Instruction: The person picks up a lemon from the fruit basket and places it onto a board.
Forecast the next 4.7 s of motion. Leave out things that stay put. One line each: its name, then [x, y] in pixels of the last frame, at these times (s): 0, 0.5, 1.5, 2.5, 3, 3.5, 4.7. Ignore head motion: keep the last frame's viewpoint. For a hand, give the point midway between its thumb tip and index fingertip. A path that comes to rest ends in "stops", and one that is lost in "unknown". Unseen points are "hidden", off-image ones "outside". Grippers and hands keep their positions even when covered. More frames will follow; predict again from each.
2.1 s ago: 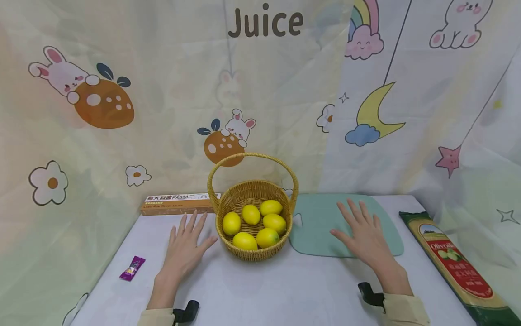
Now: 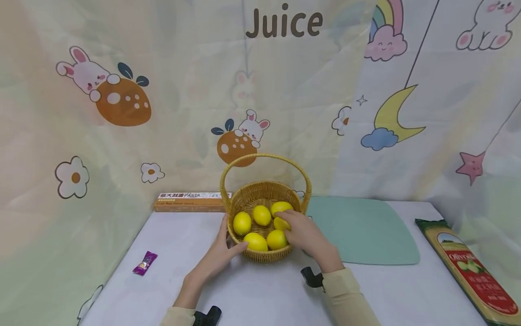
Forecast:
yellow lemon: [282, 224] [279, 226] [297, 214] [325, 211] [323, 215] [324, 211] [324, 203]
right hand: [282, 224] [279, 229] [298, 215] [330, 211] [329, 214] [330, 211] [294, 219]

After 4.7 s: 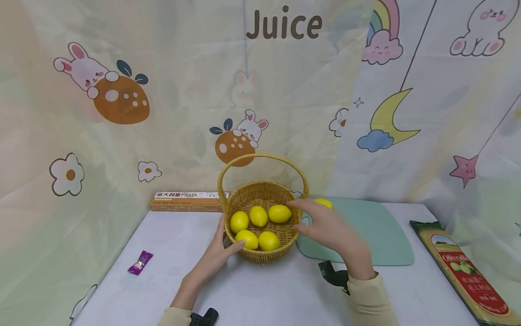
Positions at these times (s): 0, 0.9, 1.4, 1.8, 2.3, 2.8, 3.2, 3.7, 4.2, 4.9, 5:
yellow lemon: [269, 241] [268, 237] [268, 235] [281, 226] [309, 220] [319, 216] [321, 217] [321, 217] [323, 213] stops
right hand: [292, 218] [264, 241] [268, 237] [281, 229] [308, 222] [318, 218] [321, 218] [321, 215] [316, 211] [282, 226] [277, 228]

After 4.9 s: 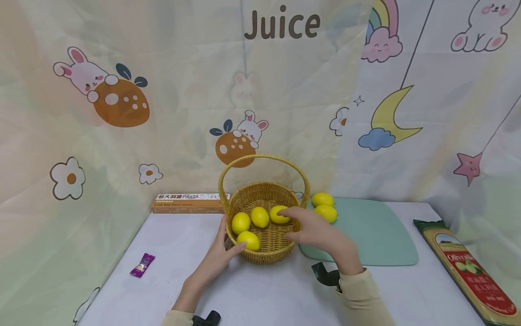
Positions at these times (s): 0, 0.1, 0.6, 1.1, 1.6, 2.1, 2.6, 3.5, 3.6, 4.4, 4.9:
yellow lemon: [248, 241] [248, 241] [248, 241] [249, 240] [255, 241] [265, 233] [297, 224] [327, 228] [327, 229] [330, 236] [332, 234]
right hand: [283, 227] [278, 229] [253, 238] [246, 243] [252, 243] [262, 236] [295, 227] [327, 230] [328, 231] [328, 228] [317, 222]

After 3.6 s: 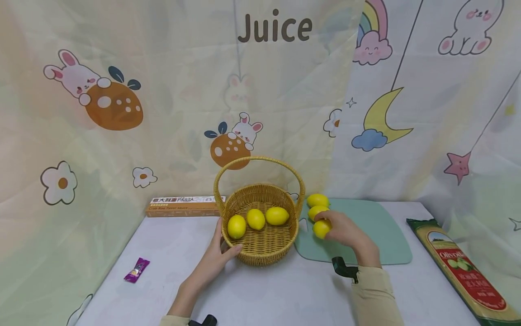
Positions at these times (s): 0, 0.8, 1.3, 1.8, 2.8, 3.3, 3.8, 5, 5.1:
yellow lemon: [277, 216] [277, 216] [277, 216] [277, 216] [273, 220] [272, 226] [282, 215] [337, 202] [339, 204]
right hand: [323, 231] [323, 228] [312, 222] [286, 225] [273, 220] [272, 225] [282, 217] [338, 203] [340, 204]

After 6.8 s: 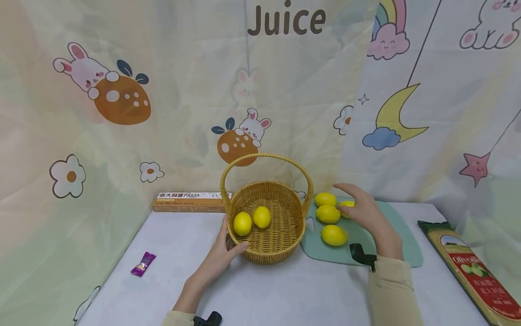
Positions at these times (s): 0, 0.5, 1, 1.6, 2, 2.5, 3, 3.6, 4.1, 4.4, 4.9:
yellow lemon: [262, 216] [262, 216] [262, 216] [262, 216] [261, 218] [262, 222] [273, 232] [293, 222] [339, 215] [350, 218] [352, 225]
right hand: [339, 197] [322, 197] [284, 210] [263, 218] [263, 224] [260, 228] [269, 232] [290, 224] [338, 218] [352, 220] [351, 227]

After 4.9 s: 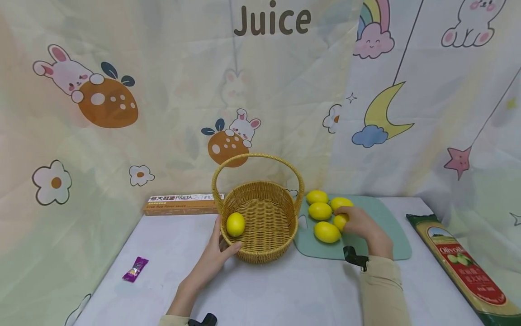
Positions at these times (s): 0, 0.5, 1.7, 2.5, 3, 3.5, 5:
yellow lemon: [235, 224] [235, 224] [235, 224] [234, 227] [240, 237] [247, 241] [325, 233]
right hand: [343, 224] [342, 215] [265, 228] [237, 232] [237, 240] [243, 244] [323, 235]

